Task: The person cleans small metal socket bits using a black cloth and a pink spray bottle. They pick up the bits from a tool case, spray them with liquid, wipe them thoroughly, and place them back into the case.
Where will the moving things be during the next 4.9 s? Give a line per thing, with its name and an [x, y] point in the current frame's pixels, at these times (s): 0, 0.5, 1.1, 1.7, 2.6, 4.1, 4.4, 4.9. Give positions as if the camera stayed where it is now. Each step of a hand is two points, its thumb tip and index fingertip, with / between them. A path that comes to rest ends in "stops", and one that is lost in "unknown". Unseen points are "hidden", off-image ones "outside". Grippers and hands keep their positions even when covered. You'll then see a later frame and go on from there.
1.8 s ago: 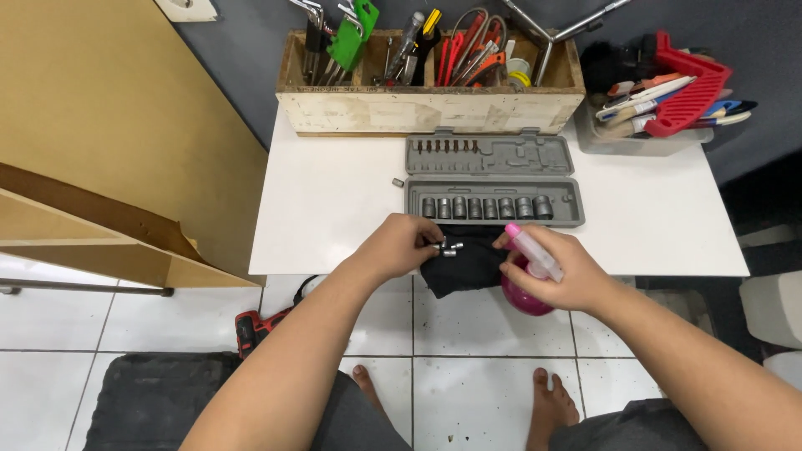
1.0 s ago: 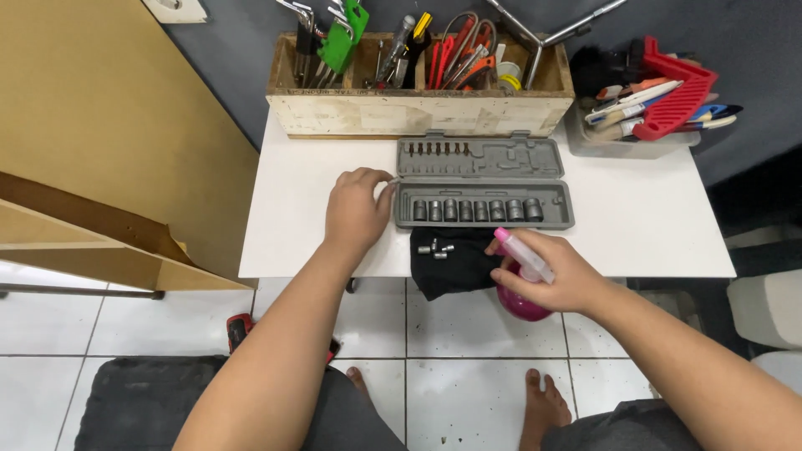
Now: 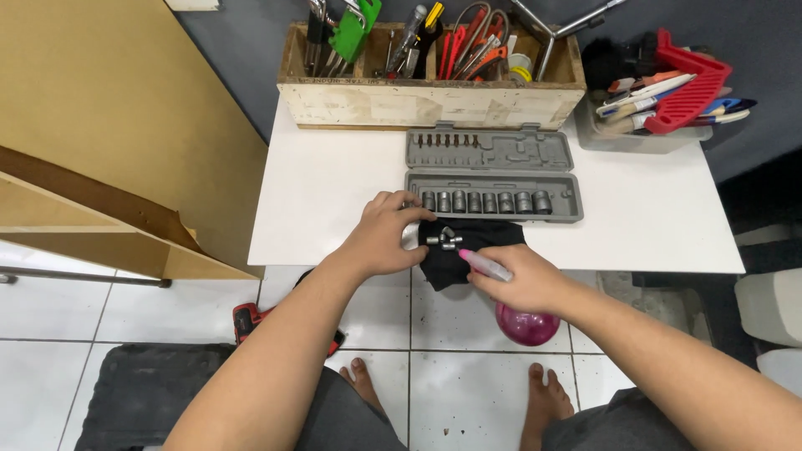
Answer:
pink spray bottle: [520, 307] [511, 307] [508, 308] [525, 293] [627, 217] stops
black cloth: [464, 252] [464, 252] [464, 252] [464, 252] [481, 251] [467, 249] stops
left hand: [426, 252]/[430, 220] [425, 275]/[437, 220] [425, 276]/[435, 207] [429, 266]/[435, 237] [445, 232]/[448, 228] [426, 241]/[423, 232] [425, 240]/[435, 234] [424, 237]/[430, 223]
right hand: [473, 274]/[473, 279] [469, 271]/[468, 275] [464, 272]/[464, 278] [483, 261]/[484, 250] [617, 186]/[660, 162] [446, 257]/[440, 235] [454, 259]/[449, 239] [446, 253]/[439, 228]

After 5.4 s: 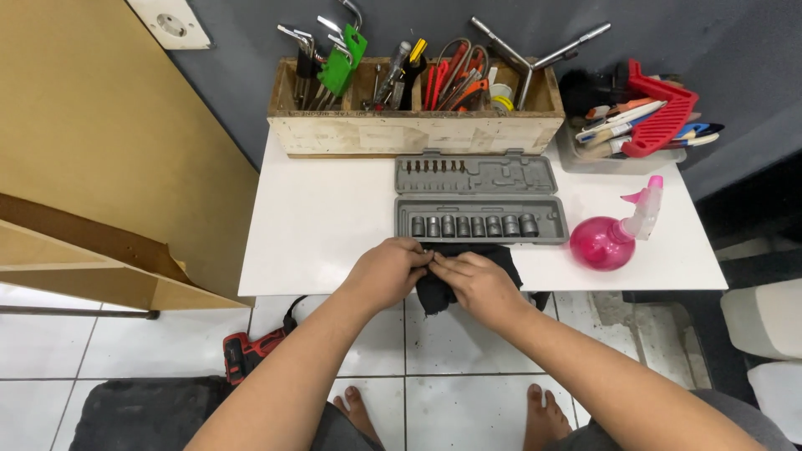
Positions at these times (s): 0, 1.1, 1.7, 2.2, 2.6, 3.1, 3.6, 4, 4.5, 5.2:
small metal socket bit: hidden hidden hidden [459, 268] [460, 267] [464, 198] [460, 193] [456, 189] [452, 183] [452, 183]
left hand: [422, 272]/[431, 258] [420, 259]/[423, 248] [432, 289]/[436, 256] [426, 301]/[435, 299] [428, 267]/[430, 263] [433, 221]/[437, 209] [422, 212]/[417, 195] [421, 215]/[417, 195] [418, 221]/[418, 199] [418, 229]/[418, 210]
right hand: [442, 275]/[427, 265] [448, 275]/[440, 270] [459, 291]/[445, 280] [470, 270]/[462, 255] [463, 270]/[459, 264] [464, 203]/[464, 191] [454, 188]/[450, 180] [453, 194]/[446, 184] [437, 260]/[431, 248] [435, 257]/[429, 252]

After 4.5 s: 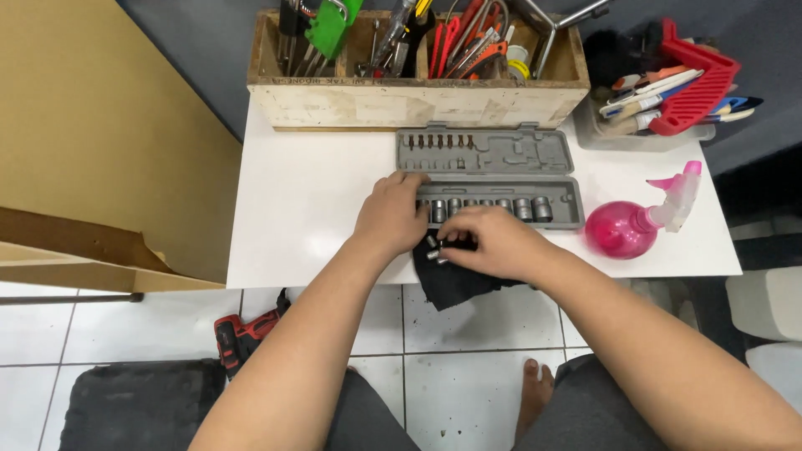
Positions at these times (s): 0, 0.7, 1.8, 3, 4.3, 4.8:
small metal socket bit: [442, 259] [439, 247] [443, 159] stops
small metal socket bit: [434, 254] [434, 254] [434, 254] [433, 196] [430, 158] [430, 163]
left hand: [423, 205]/[422, 180] [423, 214]/[422, 192] stops
right hand: [445, 250]/[437, 236] [442, 246]/[435, 240] [441, 155]/[444, 155] [442, 198]/[433, 183] [434, 149]/[435, 147] [431, 247]/[431, 232]

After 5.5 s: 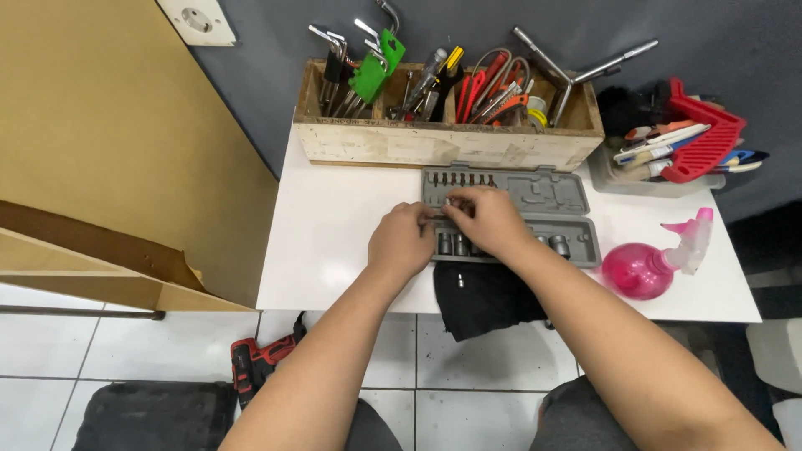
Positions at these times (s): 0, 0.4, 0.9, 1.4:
right hand: [450, 207]/[450, 196] [438, 205]/[438, 194] [446, 198]/[440, 193] [441, 212]/[434, 201]

